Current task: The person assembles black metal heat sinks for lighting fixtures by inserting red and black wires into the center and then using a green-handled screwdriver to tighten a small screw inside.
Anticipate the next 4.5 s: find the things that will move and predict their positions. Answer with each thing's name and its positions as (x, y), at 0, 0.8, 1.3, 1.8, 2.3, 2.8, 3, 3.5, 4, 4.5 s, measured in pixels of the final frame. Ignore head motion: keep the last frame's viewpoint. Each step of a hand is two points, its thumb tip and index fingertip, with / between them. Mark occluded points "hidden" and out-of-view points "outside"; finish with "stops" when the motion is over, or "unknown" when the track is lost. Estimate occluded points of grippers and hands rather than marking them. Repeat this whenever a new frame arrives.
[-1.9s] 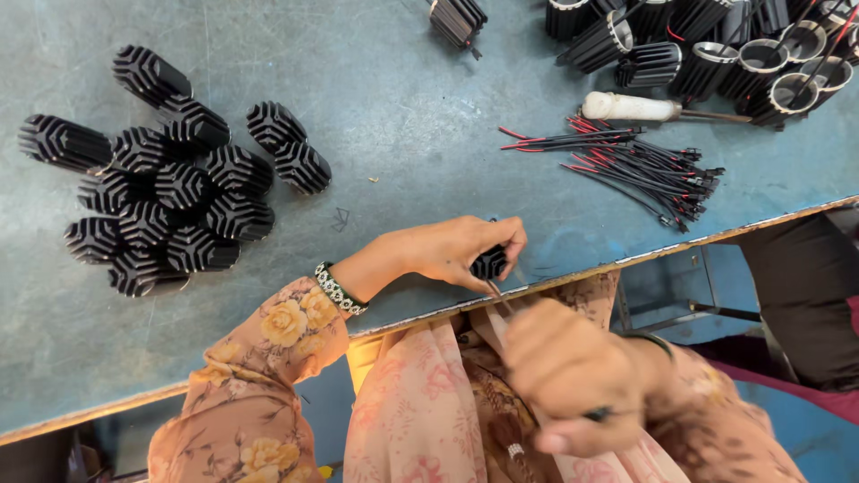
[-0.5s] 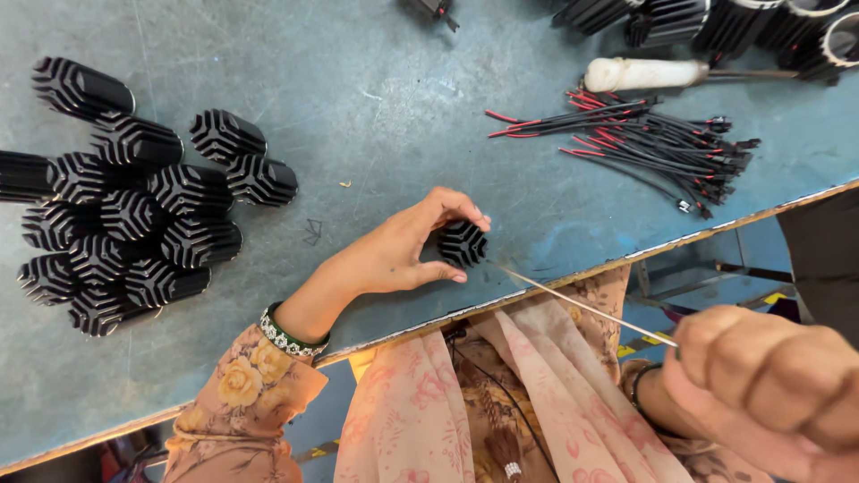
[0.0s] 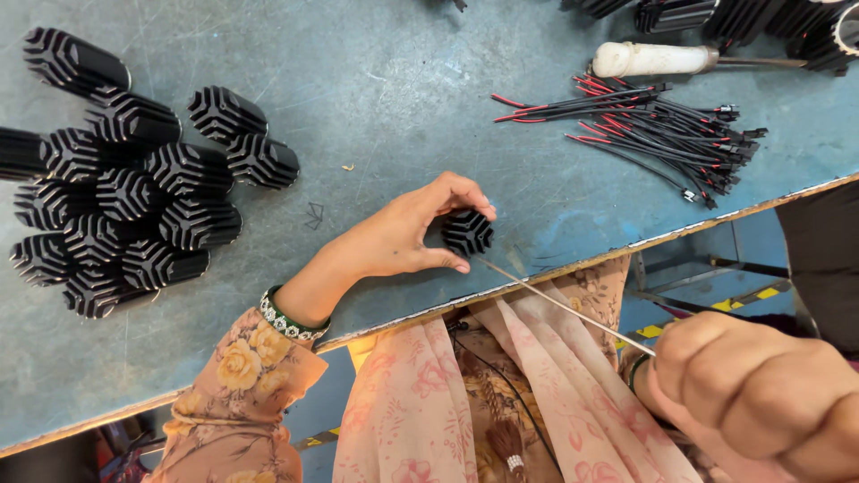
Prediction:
green-handled screwdriver: (611, 333) (511, 287) hidden hidden hidden hidden hidden hidden hidden hidden
black finned heat sink: (466, 232) hidden hidden (469, 243) (470, 243) (470, 243) (473, 245) (462, 245) (465, 251) hidden
left hand: (467, 271)/(482, 208) (477, 255)/(488, 215) (480, 269)/(490, 229) (481, 263)/(489, 241) (479, 259)/(482, 237) (478, 263)/(488, 243) (483, 261)/(490, 243) (471, 274)/(480, 247) (471, 275)/(482, 259) (472, 268)/(489, 241)
right hand: (786, 481)/(785, 447) (440, 258)/(441, 282) (439, 292)/(460, 298) (582, 341)/(587, 337) (394, 361)/(459, 333) (629, 384)/(619, 363) (655, 163)/(616, 227) (433, 386)/(477, 347) (572, 455)/(577, 411) (427, 364)/(449, 340)

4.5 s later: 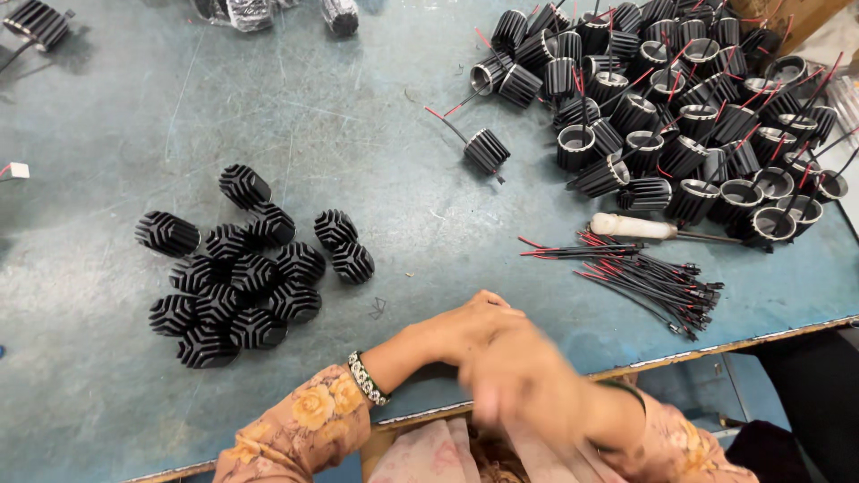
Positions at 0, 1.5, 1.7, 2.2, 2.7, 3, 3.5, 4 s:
green-handled screwdriver: (510, 376) (547, 378) (645, 344) (651, 308) (479, 166) (479, 166) (414, 111) (464, 233)
black finned heat sink: hidden (505, 359) (508, 346) (498, 321) stops
left hand: (504, 368)/(520, 346) (506, 383)/(518, 368) (517, 368)/(524, 351) (490, 362)/(513, 283) (494, 352)/(504, 305) (493, 338)/(500, 286) (415, 105)/(421, 93) (445, 240)/(462, 230)
right hand: (495, 401)/(503, 399) outside (779, 477)/(707, 462) (672, 317)/(665, 317) (630, 302)/(637, 290) (635, 306)/(641, 301) stops

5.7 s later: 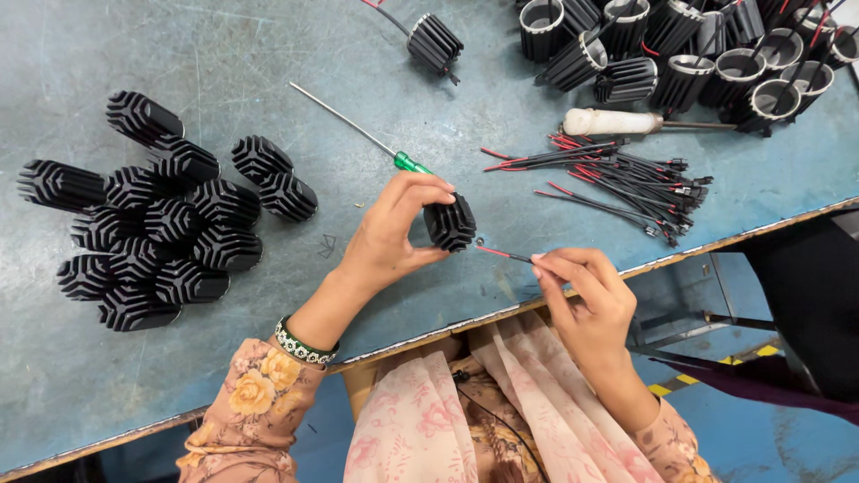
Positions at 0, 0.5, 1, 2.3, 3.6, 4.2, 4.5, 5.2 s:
black finned heat sink: (450, 223) (450, 227) (457, 231) (463, 224) (458, 228) (445, 211) (451, 219) (507, 243)
red and black wire: (528, 259) (523, 258) (515, 250) (498, 239) (492, 247) (484, 231) (436, 166) (512, 198)
left hand: (450, 246)/(446, 198) (448, 251)/(447, 201) (452, 253)/(454, 207) (455, 247)/(460, 201) (453, 246)/(472, 212) (434, 227)/(454, 197) (438, 241)/(461, 212) (451, 255)/(498, 264)
right hand: (540, 267)/(541, 256) (537, 264)/(538, 254) (527, 258)/(526, 247) (510, 253)/(512, 248) (500, 253)/(500, 233) (500, 247)/(496, 239) (497, 236)/(492, 216) (505, 221)/(505, 218)

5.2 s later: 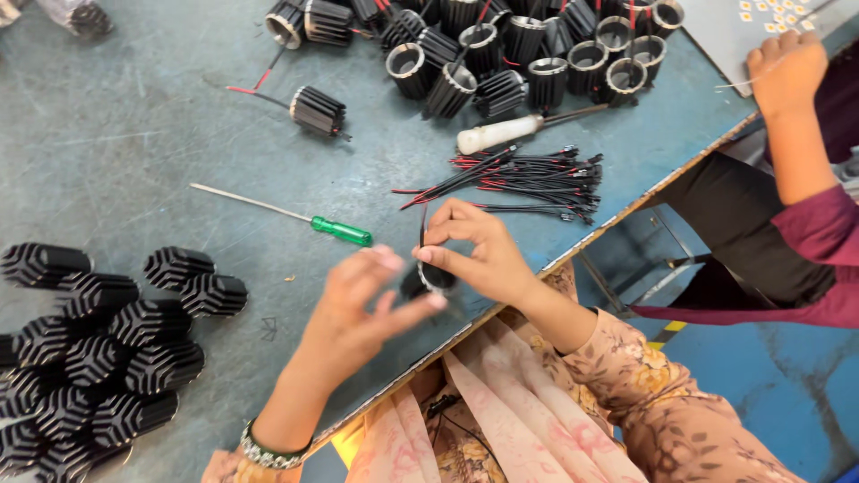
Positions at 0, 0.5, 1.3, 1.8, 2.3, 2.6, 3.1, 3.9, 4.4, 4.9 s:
green-handled screwdriver: (290, 215) (290, 215) (290, 215) (290, 215) (290, 215) (271, 197) (560, 177) (549, 260) stops
black finned heat sink: (429, 278) (438, 255) (401, 287) (374, 78) (327, 69) stops
black finned heat sink: (213, 295) (213, 295) (213, 295) (213, 295) (213, 295) (216, 295) (341, 290) (375, 294) (386, 292) (388, 296)
red and black wire: (423, 235) (454, 226) (408, 266) (372, 27) (318, 33) (318, 33) hidden hidden hidden hidden
left hand: (386, 302)/(427, 299) (393, 297)/(384, 246) (420, 310)/(388, 246) (356, 259)/(311, 215) (214, 308)/(158, 280) (243, 311)/(175, 283) (343, 328)/(339, 280) (398, 325)/(361, 253) (385, 321)/(362, 257) (395, 323)/(364, 268)
right hand: (424, 257)/(424, 253) (447, 239)/(460, 231) (408, 276)/(416, 267) (373, 52)/(385, 47) (341, 86)/(350, 61) (308, 225)/(304, 203) (612, 141)/(597, 149) (688, 260)/(640, 258) (677, 254)/(642, 266) (663, 247)/(646, 275)

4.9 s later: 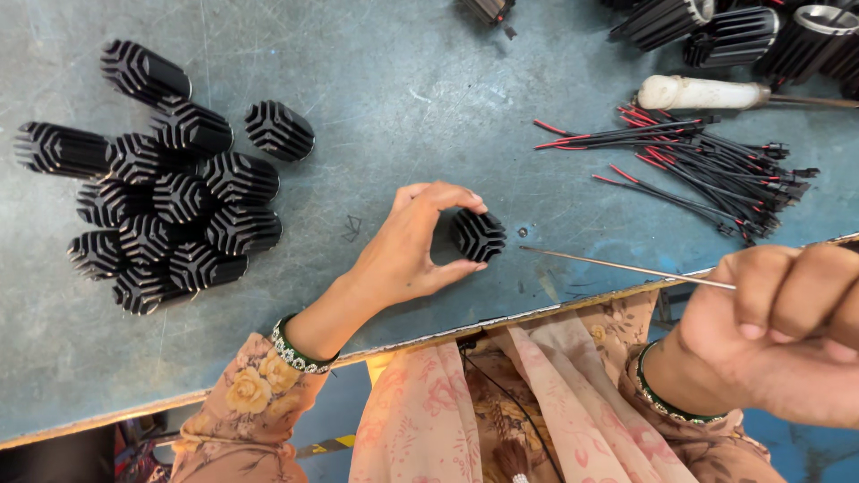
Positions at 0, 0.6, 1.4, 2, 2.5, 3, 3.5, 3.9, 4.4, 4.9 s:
green-handled screwdriver: (691, 279) (693, 308) (571, 335) (524, 303) (527, 281) (489, 366) (551, 361) (546, 322) hidden hidden
black finned heat sink: (478, 235) (473, 244) (475, 245) (469, 246) (495, 245) (501, 245) (490, 260) (477, 267) (455, 260) (458, 277)
left hand: (478, 269)/(473, 202) (485, 277)/(480, 218) (483, 281)/(491, 227) (484, 284)/(490, 227) (506, 270)/(512, 240) (509, 284)/(512, 253) (495, 285)/(503, 260) (498, 265)/(488, 248) (494, 277)/(485, 260) (486, 320)/(488, 280)
right hand: outside/(825, 354) outside/(832, 400) (719, 460)/(606, 392) (529, 348)/(500, 345) (687, 302)/(574, 301) outside/(511, 429) (610, 477)/(610, 447) (607, 384)/(566, 379) (465, 419)/(478, 385) (475, 463)/(497, 401)

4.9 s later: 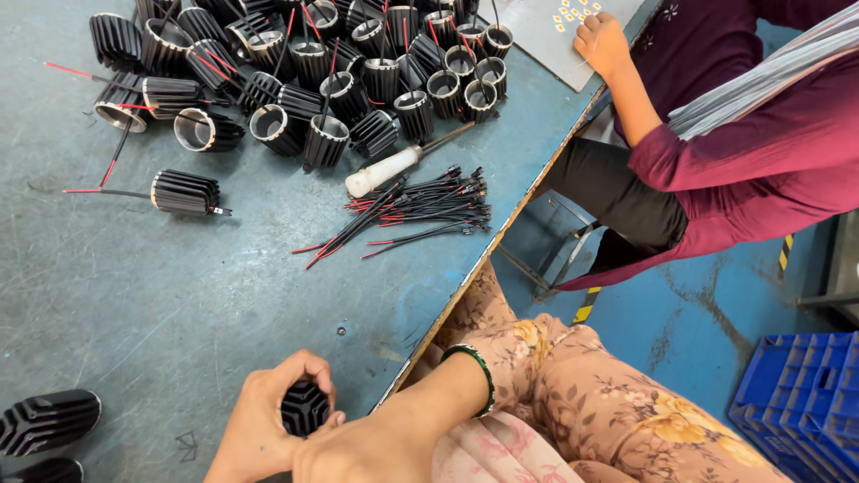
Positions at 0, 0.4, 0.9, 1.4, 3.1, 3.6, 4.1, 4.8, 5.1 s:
green-handled screwdriver: hidden hidden (252, 433) outside hidden (248, 327) (248, 336) stops
black finned heat sink: (305, 407) (298, 410) (281, 404) (276, 406) (274, 386) (288, 377) (279, 372) (242, 350) (230, 371)
red and black wire: (420, 236) (420, 236) (420, 236) (420, 236) (420, 236) (420, 236) (412, 239) (396, 242) (356, 283)
left hand: (344, 420)/(322, 390) (333, 405)/(294, 399) (316, 388)/(273, 378) (311, 390)/(277, 368) (306, 401)/(264, 359) (316, 389)/(290, 352) (292, 411)/(273, 348) (262, 378)/(236, 324) (222, 390)/(212, 325)
right hand: outside/(371, 474) outside/(382, 464) (273, 430)/(321, 419) (261, 466)/(313, 435) unknown

